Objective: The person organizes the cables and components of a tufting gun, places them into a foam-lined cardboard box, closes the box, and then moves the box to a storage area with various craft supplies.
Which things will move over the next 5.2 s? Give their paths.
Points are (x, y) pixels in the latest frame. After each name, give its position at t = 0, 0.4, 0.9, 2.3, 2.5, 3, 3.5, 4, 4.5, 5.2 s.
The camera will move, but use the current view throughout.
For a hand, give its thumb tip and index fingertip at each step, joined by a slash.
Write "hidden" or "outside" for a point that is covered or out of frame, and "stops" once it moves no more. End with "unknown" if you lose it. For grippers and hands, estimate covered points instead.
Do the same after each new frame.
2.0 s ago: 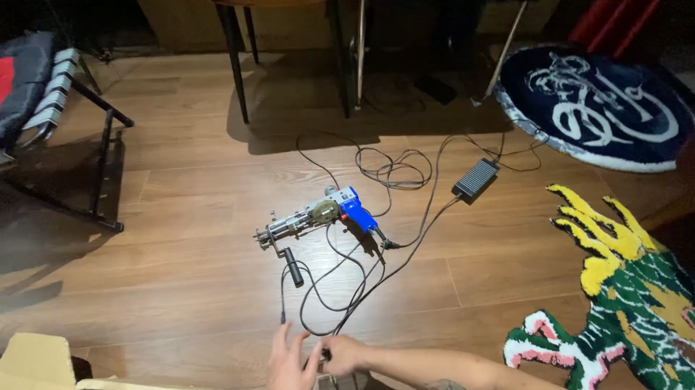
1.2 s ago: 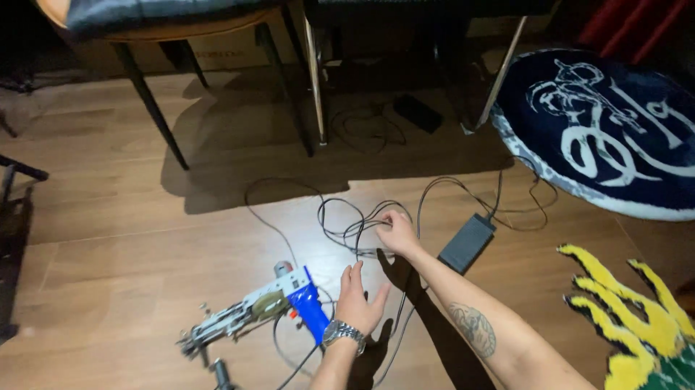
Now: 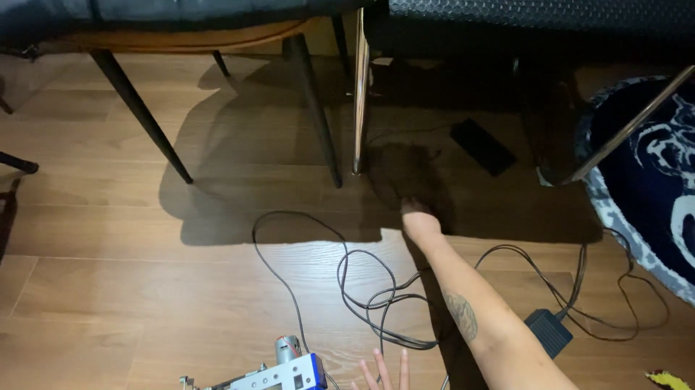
black power adapter with cord: (482, 147) (538, 184) hidden hidden hidden hidden hidden hidden hidden hidden
left hand: (400, 372)/(406, 348) outside/(404, 355) outside/(369, 376) outside outside unknown
right hand: (409, 218)/(406, 207) (358, 252)/(357, 250) (293, 332)/(273, 348) unknown

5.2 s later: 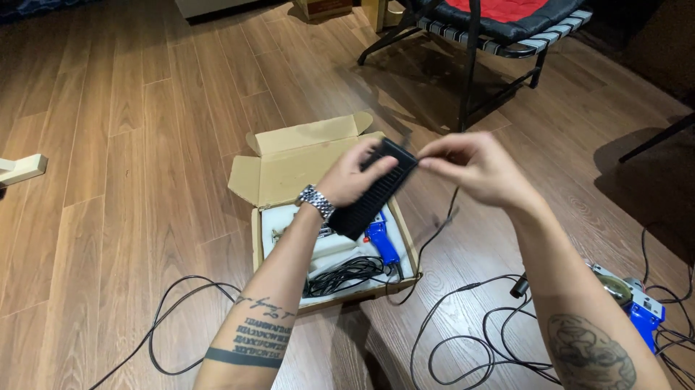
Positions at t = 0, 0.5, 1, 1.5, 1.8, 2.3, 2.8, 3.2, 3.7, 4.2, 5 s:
black power adapter with cord: (371, 191) (382, 159) (330, 161) (287, 158) (239, 162) (329, 148) (317, 157) (361, 192) (387, 185) (313, 148) (361, 209)
left hand: (392, 163)/(390, 151) (351, 115)/(374, 129) (299, 124)/(311, 139) (253, 121)/(262, 133) (193, 139)/(214, 146) (292, 112)/(304, 127) (287, 122)/(288, 136) (385, 160)/(379, 149) (378, 134)/(396, 138) (280, 111)/(280, 124) (384, 198)/(390, 176)
right hand: (423, 169)/(416, 158) (400, 164)/(392, 161) (361, 239)/(357, 226) (441, 199)/(437, 199) (547, 246)/(541, 245) (366, 221)/(372, 180) (368, 228)/(374, 238) (410, 180)/(408, 169) (436, 138)/(437, 129) (366, 209)/(380, 232) (413, 171)/(407, 158)

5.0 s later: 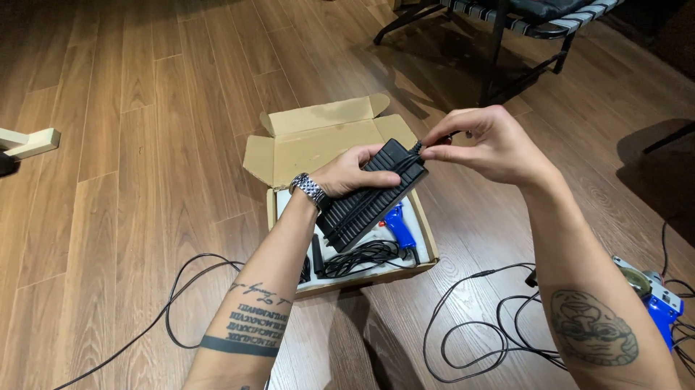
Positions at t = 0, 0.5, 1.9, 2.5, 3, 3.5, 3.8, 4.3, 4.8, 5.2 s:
black power adapter with cord: (371, 196) (359, 167) (353, 166) (358, 202) (363, 210) (350, 230) (351, 234) (351, 238) (351, 243) (347, 227)
left hand: (395, 185)/(403, 163) (342, 119)/(369, 121) (335, 128)/(348, 135) (377, 198)/(365, 173) (382, 212)/(373, 186) (360, 241)/(360, 214) (361, 245)/(362, 217) (355, 248)/(354, 225) (355, 254)/(352, 230) (353, 236)/(346, 216)
right hand: (427, 158)/(422, 144) (392, 134)/(390, 124) (371, 153)/(366, 146) (376, 229)/(375, 205) (369, 260)/(373, 252) (363, 261)/(364, 253) (383, 233)/(382, 232) (382, 239)/(373, 222) (380, 248)/(371, 230) (385, 240)/(380, 223)

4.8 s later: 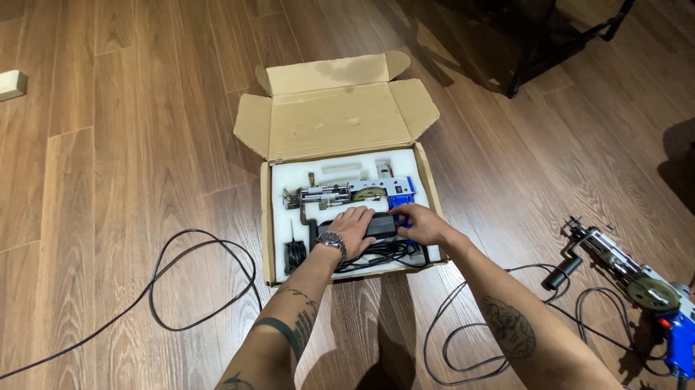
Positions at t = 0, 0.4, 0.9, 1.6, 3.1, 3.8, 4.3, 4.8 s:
black power adapter with cord: (369, 225) (366, 209) (366, 175) (362, 180) (365, 266) (361, 275) (357, 281) (350, 272)
coiled black cable bundle: (378, 252) (378, 252) (358, 250) (367, 243) (412, 176) (371, 223) (388, 226) (377, 229)
left hand: (372, 237)/(372, 212) (372, 220)/(366, 197) (374, 175)/(366, 162) (356, 167)/(359, 162) (381, 290)/(372, 266) (370, 297)/(362, 271) (360, 307)/(359, 270) (354, 299)/(357, 259)
right hand: (399, 233)/(392, 213) (405, 226)/(402, 207) (378, 261)/(371, 234) (385, 252)/(379, 235) (414, 173)/(408, 174) (376, 225)/(369, 217) (378, 226)/(381, 227) (362, 246)/(363, 230)

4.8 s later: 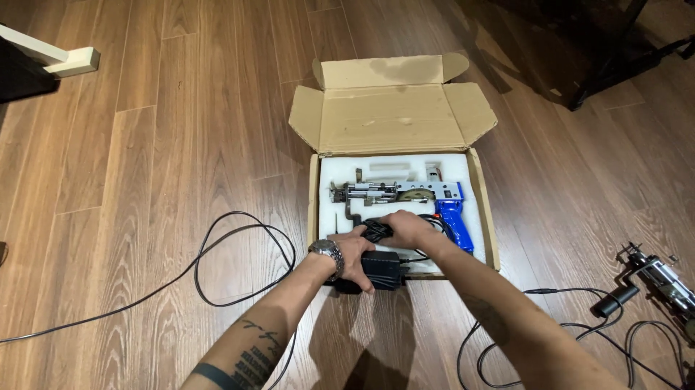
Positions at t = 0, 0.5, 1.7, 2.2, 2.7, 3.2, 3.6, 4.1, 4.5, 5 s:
black power adapter with cord: (367, 270) (357, 258) (342, 232) (399, 220) (408, 251) (398, 250) (387, 240) (384, 245) stops
coiled black cable bundle: (397, 229) (398, 234) (394, 235) (424, 244) (387, 233) (391, 230) (384, 229) stops
left hand: (371, 298)/(374, 258) (363, 288)/(357, 257) (369, 233)/(353, 227) (417, 245)/(405, 203) (410, 274)/(412, 236) (398, 268)/(400, 234) (389, 258)/(389, 226) (394, 257)/(387, 233) stops
right hand: (380, 244)/(381, 229) (430, 247)/(422, 220) (413, 251)/(416, 228) (408, 238)/(410, 222) (423, 227)/(401, 221) (417, 241)/(408, 218) (426, 246)/(432, 237) (417, 256)/(423, 250) (419, 252)/(421, 246) (422, 252)/(423, 245)

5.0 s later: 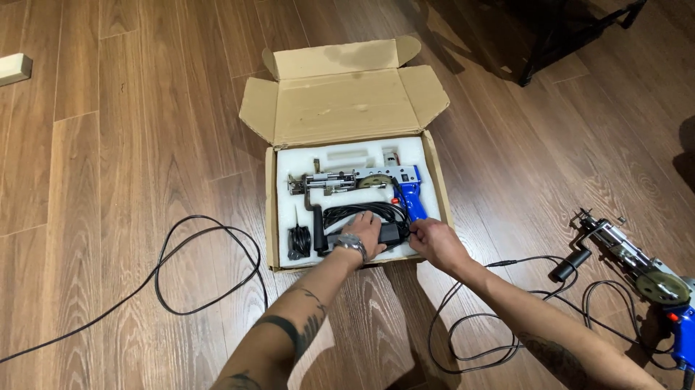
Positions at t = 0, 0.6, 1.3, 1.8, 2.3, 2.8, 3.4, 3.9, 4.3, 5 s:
coiled black cable bundle: (364, 211) (364, 211) (364, 211) (364, 211) (364, 211) (364, 211) (364, 211) (369, 213) (377, 211) (379, 210)
left hand: (383, 245)/(374, 224) (391, 256)/(383, 216) (358, 242)/(384, 214) (362, 256)/(380, 225) (341, 207)/(318, 187) (360, 206)/(352, 203) (356, 251)/(377, 224) (372, 231)/(375, 221) (381, 220)/(373, 220) (387, 223)/(383, 225)
right hand: (411, 240)/(412, 233) (407, 244)/(406, 236) (406, 245)/(408, 240) (407, 251)/(412, 243) (415, 251)/(418, 244) (412, 252)/(417, 244) (417, 248)/(414, 243) (417, 244)/(416, 225) (399, 251)/(397, 226) (395, 252)/(401, 231)

